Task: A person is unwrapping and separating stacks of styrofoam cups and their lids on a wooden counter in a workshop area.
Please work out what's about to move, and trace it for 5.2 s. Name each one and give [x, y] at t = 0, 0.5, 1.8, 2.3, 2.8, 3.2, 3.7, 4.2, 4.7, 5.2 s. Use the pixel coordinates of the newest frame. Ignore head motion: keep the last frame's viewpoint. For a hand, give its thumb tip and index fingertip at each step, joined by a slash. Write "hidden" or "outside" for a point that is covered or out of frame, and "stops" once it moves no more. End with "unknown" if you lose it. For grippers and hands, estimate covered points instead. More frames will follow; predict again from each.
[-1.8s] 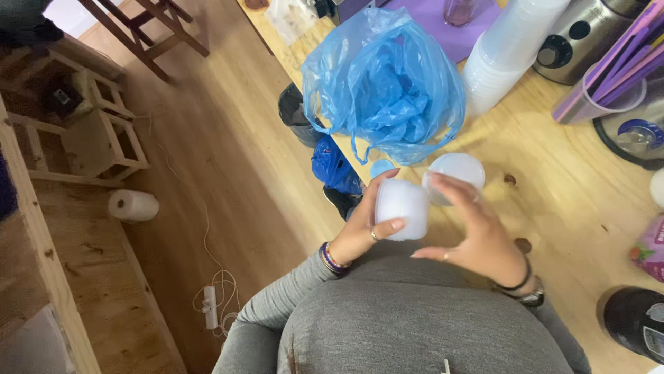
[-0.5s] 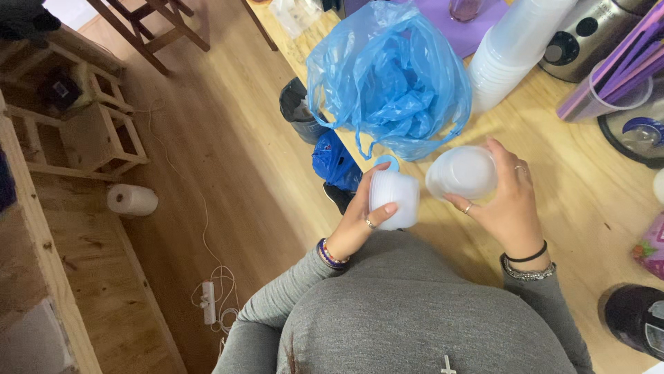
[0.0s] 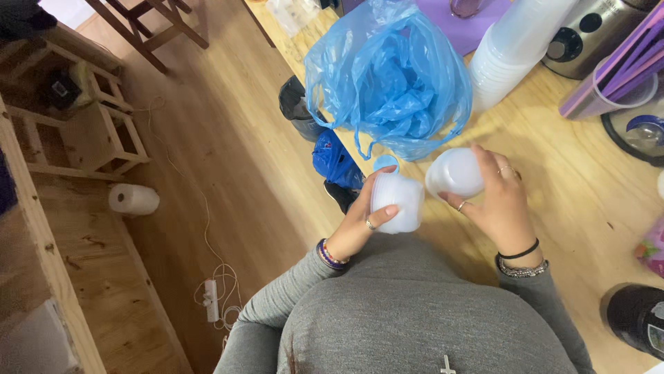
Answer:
short stack of translucent plastic cups: [397, 203] [408, 207] [391, 201] [391, 202] [400, 206] [408, 215] [395, 210] [393, 202] [392, 203] [402, 209]
translucent plastic cup: hidden hidden [484, 184] [465, 172] [463, 172] hidden hidden hidden hidden hidden
translucent plastic cup: hidden hidden hidden hidden hidden hidden [438, 211] [471, 172] [463, 171] hidden
left hand: [397, 209]/[391, 168] [413, 230]/[401, 173] [382, 212]/[387, 168] [381, 206]/[387, 167] [390, 210]/[395, 173] [411, 237]/[404, 175] [399, 223]/[397, 174] [385, 204]/[390, 168] [383, 206]/[390, 172] [403, 232]/[397, 173]
right hand: [441, 200]/[474, 151] [432, 259]/[449, 169] [460, 211]/[497, 157] [447, 200]/[479, 155] [449, 198]/[479, 152] [423, 271]/[436, 184] [419, 248]/[440, 182] [451, 202]/[496, 147] [445, 201]/[483, 149] [436, 252]/[464, 167]

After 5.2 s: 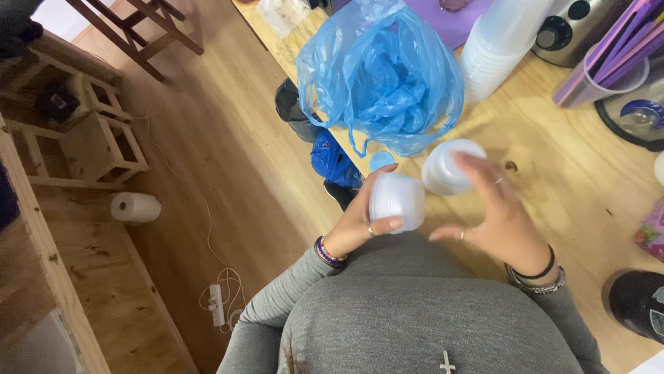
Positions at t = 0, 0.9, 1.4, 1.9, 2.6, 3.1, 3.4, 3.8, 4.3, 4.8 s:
translucent plastic cup: hidden hidden [425, 209] [467, 160] hidden hidden hidden hidden hidden hidden
translucent plastic cup: hidden hidden hidden hidden hidden hidden [433, 207] [490, 178] [463, 162] [458, 162]
left hand: [399, 226]/[391, 168] [408, 239]/[400, 175] [403, 226]/[397, 169] [398, 221]/[392, 172] [407, 234]/[397, 172] [414, 248]/[402, 174] [409, 236]/[395, 170] [399, 218]/[383, 166] [379, 200]/[390, 162] [382, 199]/[395, 162]
right hand: [433, 245]/[457, 159] [402, 248]/[409, 186] [413, 250]/[425, 182] [451, 190]/[485, 141] [437, 219]/[495, 142] [402, 245]/[408, 185] [412, 243]/[428, 180] [466, 208]/[504, 150] [442, 193]/[484, 138] [440, 195]/[476, 141]

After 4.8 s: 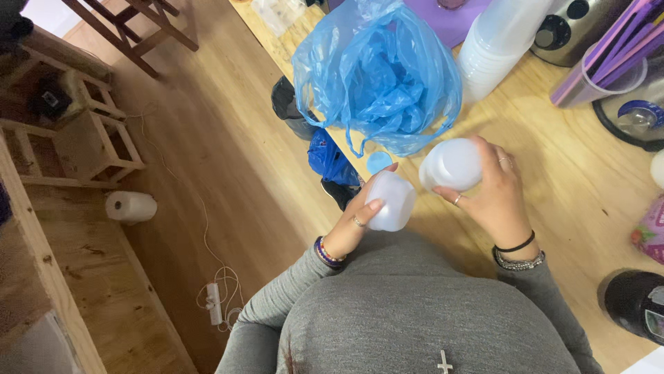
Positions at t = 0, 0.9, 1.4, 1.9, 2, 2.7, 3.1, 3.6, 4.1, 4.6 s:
short stack of translucent plastic cups: [390, 201] [407, 210] [381, 198] [381, 198] [379, 198] [386, 200] [388, 202] [391, 205] [380, 202] [385, 202]
translucent plastic cup: hidden hidden [480, 182] [457, 166] [456, 165] hidden hidden hidden hidden hidden
translucent plastic cup: hidden hidden hidden hidden hidden hidden hidden [415, 214] [475, 163] [459, 164]
left hand: [381, 201]/[393, 163] [407, 240]/[398, 177] [364, 200]/[387, 172] [358, 196]/[391, 176] [353, 189]/[388, 174] [374, 200]/[392, 172] [374, 200]/[391, 170] [389, 218]/[395, 170] [347, 187]/[402, 182] [364, 203]/[393, 176]
right hand: [438, 196]/[474, 142] [393, 244]/[406, 186] [449, 212]/[494, 154] [450, 197]/[468, 150] [449, 196]/[468, 151] [397, 248]/[398, 212] [400, 243]/[422, 188] [397, 245]/[417, 187] [454, 191]/[499, 142] [441, 200]/[481, 141]

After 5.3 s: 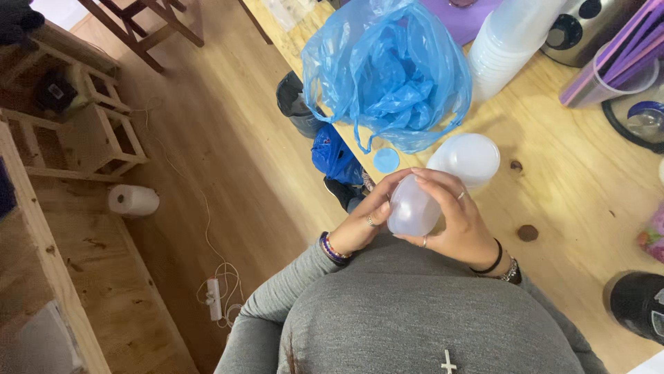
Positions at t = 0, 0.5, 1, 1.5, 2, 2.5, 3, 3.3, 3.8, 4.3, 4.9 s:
short stack of translucent plastic cups: [413, 206] [404, 201] [414, 176] [474, 150] hidden hidden hidden hidden hidden hidden hidden
upside-down stack of translucent plastic cups: [465, 161] [465, 161] [465, 161] [482, 158] [471, 155] [443, 163] [453, 166] [452, 166] [450, 162] [472, 158] [472, 169]
small blue plastic bag: [400, 83] [400, 83] [400, 83] [400, 83] [400, 83] [400, 83] [387, 66] [341, 72] [266, 203] [217, 270] [276, 233]
translucent plastic cup: hidden [479, 184] [473, 159] hidden hidden hidden hidden hidden hidden hidden hidden
left hand: [383, 205]/[407, 170] [380, 203]/[402, 171] [424, 220]/[408, 148] [474, 188]/[463, 121] [467, 194]/[463, 135] [366, 133]/[345, 121] [355, 68]/[346, 75] [308, 42]/[294, 51] [256, 230]/[254, 236] [228, 231]/[242, 215] [270, 292]/[249, 226]
right hand: [398, 238]/[418, 182] [445, 217]/[505, 151] [447, 193]/[490, 133] [464, 207]/[518, 134] [451, 186]/[489, 134] [438, 183]/[490, 146] [434, 198]/[483, 148] [435, 195]/[483, 145] [437, 193]/[485, 142] [445, 179]/[493, 139] [436, 187]/[471, 149]

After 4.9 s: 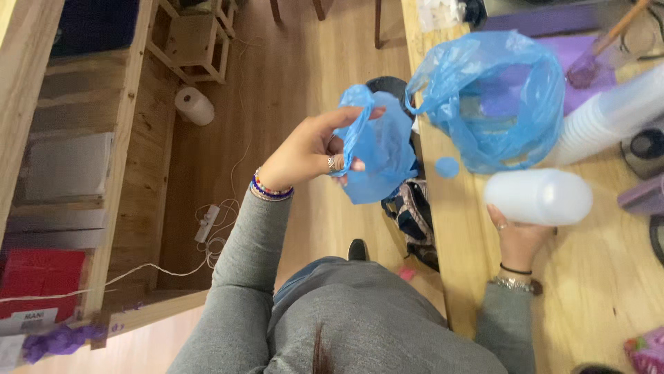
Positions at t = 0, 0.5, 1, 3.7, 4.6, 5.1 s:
upside-down stack of translucent plastic cups: [537, 197] [450, 238] [564, 277] [574, 229] stops
small blue plastic bag: [373, 149] [419, 205] [507, 200] [503, 99] stops
clear plastic sleeve bag: [439, 14] [439, 14] [439, 14] outside [464, 149] [466, 193]
left hand: [366, 172]/[379, 119] [410, 281]/[461, 208] [510, 212]/[541, 158] outside [474, 139]/[475, 115] [486, 175]/[493, 158]
right hand: [490, 207]/[537, 192] [418, 259]/[468, 218] [499, 282]/[576, 261] [455, 200]/[456, 190] [473, 158]/[484, 151] [484, 194]/[507, 182]

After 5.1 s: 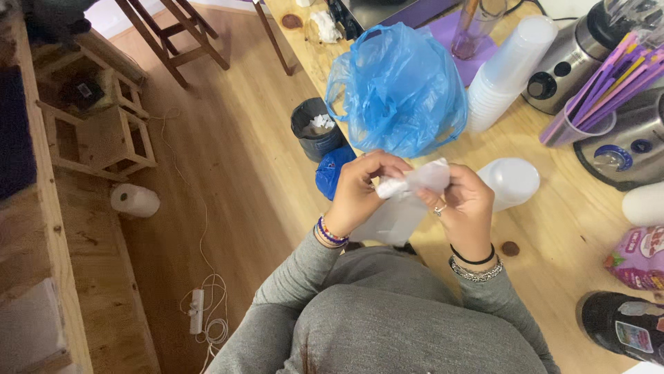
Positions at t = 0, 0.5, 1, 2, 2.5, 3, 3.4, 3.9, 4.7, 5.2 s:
upside-down stack of translucent plastic cups: [508, 183] [508, 183] [508, 183] [508, 183] [508, 183] [508, 183] [508, 183] [508, 183] [522, 180] [481, 210]
clear plastic sleeve bag: [405, 201] [451, 188] [417, 150] [456, 237] [468, 243] [495, 206] [500, 184] [523, 182] [523, 175] [480, 212]
left hand: [411, 183]/[409, 167] [424, 206]/[423, 172] [419, 192]/[410, 171] [452, 248]/[430, 228] [484, 195]/[480, 201] [507, 165]/[510, 162] [498, 162]/[499, 159] [481, 198]/[499, 143] [512, 211]/[500, 162] [452, 209]/[456, 191]
right hand: [420, 196]/[433, 177] [476, 173]/[485, 169] [436, 186]/[436, 196] [507, 251]/[495, 252] [542, 225]/[533, 237] [548, 201]/[548, 202] [530, 202]/[536, 190] [515, 230]/[565, 183] [542, 192]/[545, 189] [513, 224]/[509, 222]

